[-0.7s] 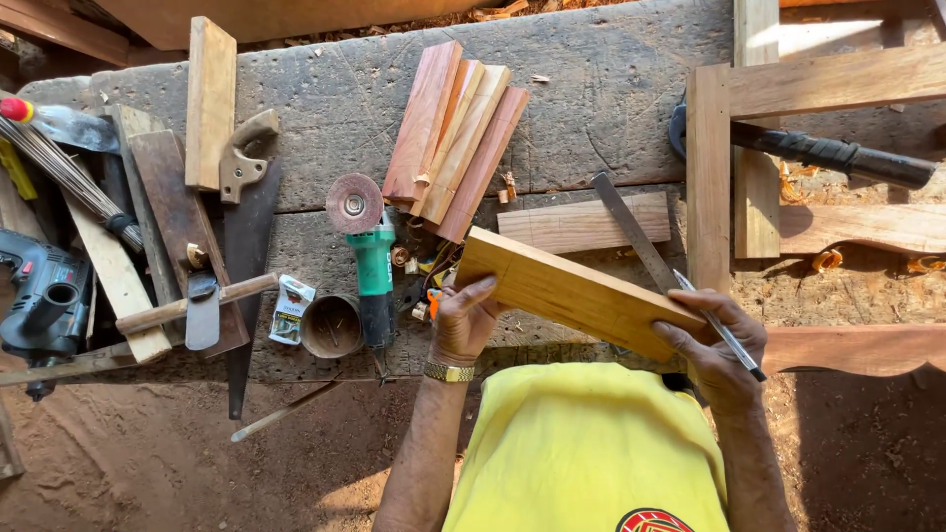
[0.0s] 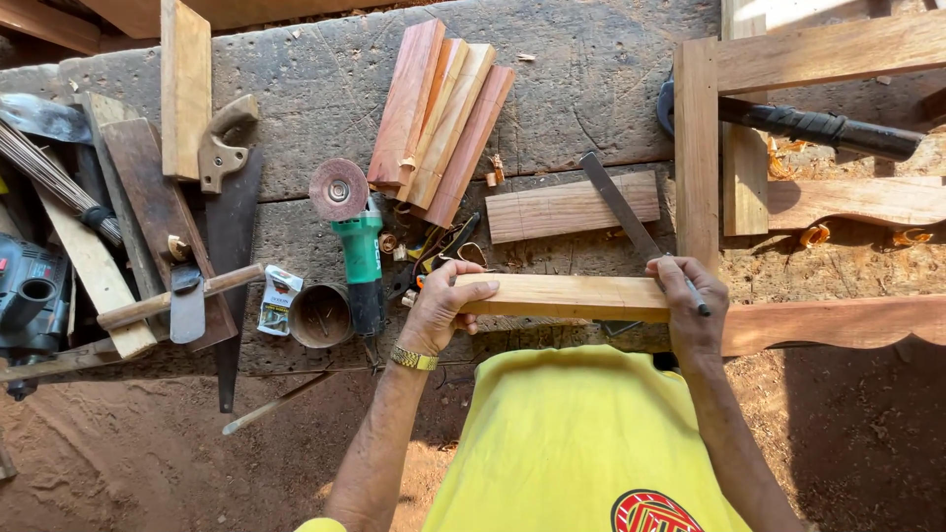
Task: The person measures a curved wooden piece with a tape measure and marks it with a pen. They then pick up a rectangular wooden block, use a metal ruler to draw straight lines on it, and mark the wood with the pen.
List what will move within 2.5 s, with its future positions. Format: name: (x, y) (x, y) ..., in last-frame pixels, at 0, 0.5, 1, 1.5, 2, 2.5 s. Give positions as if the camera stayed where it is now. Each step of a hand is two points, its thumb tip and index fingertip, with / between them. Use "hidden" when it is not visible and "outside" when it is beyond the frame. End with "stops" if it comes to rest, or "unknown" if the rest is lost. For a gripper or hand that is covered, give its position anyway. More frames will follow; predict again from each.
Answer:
light rectangular wooden block: (565, 297) (552, 308) (559, 308) (560, 311) (550, 325) (548, 322)
silver pen with black tip: (690, 288) (597, 348) (576, 346) (593, 348) (587, 340) (634, 319)
left hand: (492, 284)/(481, 269) (496, 298)/(480, 284) (492, 271)/(488, 302) (498, 285)/(491, 301) (490, 311)/(488, 307) (484, 306)/(487, 304)
right hand: (663, 263)/(654, 266) (558, 334)/(562, 326) (542, 326)/(552, 326) (559, 323)/(569, 328) (551, 325)/(563, 330) (613, 296)/(613, 295)

